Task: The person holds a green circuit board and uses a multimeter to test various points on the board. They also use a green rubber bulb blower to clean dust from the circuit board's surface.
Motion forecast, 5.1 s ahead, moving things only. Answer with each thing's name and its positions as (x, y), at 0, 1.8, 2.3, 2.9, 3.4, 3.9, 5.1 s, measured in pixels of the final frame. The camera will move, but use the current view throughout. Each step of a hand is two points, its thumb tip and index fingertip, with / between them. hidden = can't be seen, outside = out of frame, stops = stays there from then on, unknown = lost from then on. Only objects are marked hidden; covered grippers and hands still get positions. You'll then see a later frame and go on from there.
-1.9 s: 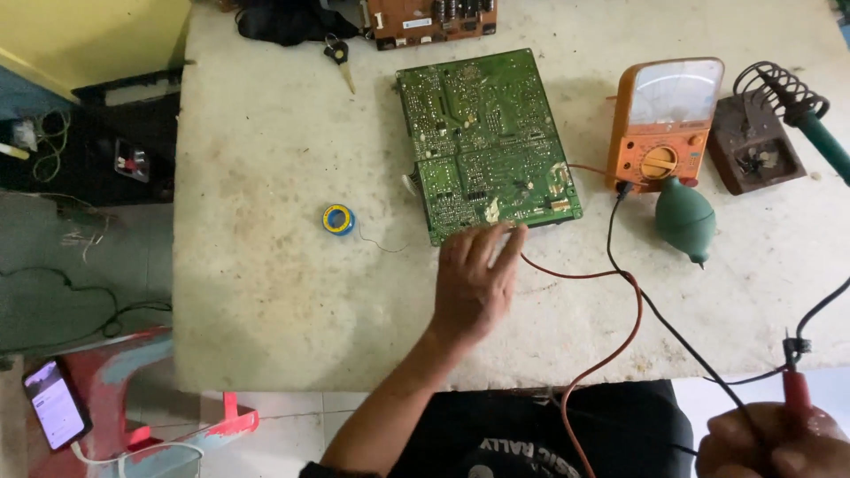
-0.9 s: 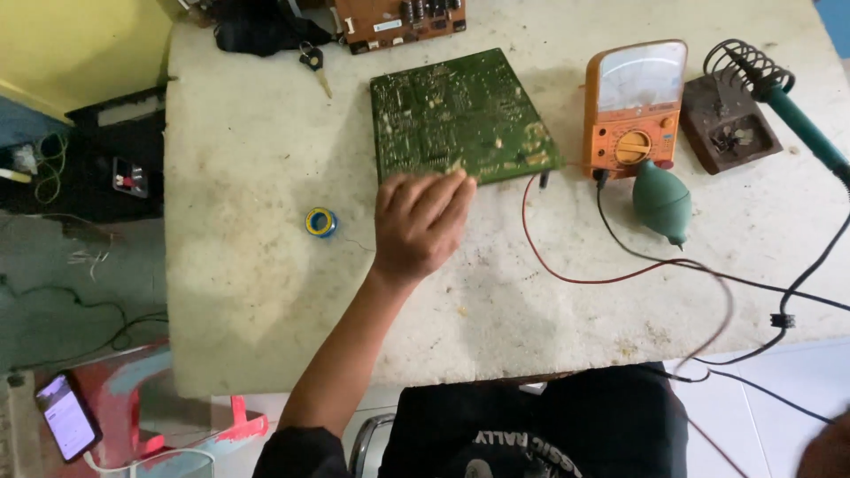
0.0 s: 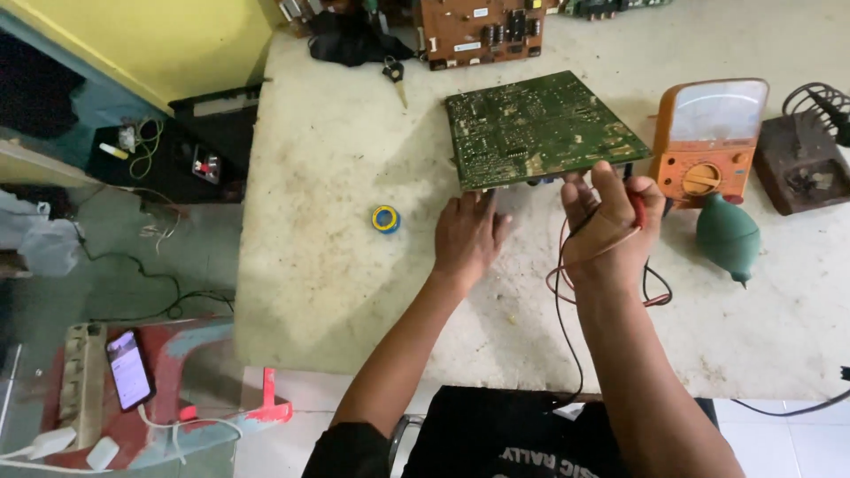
green circuit board: (538, 130) (529, 149) (529, 183) (521, 194) stops
black desoldering pump: (489, 198) (403, 171) stops
red multimeter probe: (636, 207) hidden hidden hidden hidden (619, 223) (574, 245)
black multimeter probe: (627, 177) hidden hidden hidden (384, 229) (441, 210) (466, 217)
left hand: (504, 216)/(490, 184) (520, 204)/(528, 199) (527, 264)/(528, 264) (661, 402)/(674, 407) (380, 237)/(378, 191) (459, 209)/(462, 200) (491, 221)/(485, 210)

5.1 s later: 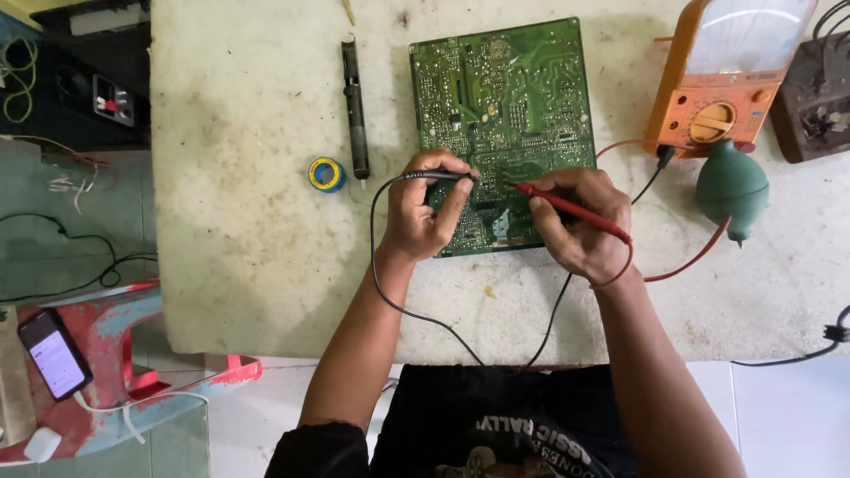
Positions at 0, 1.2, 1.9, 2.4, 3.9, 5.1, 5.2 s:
red multimeter probe: (568, 207) (570, 206) (567, 196) (563, 197) stops
right hand: (540, 197)/(542, 183) (539, 199)/(541, 185) (528, 186)/(528, 179) stops

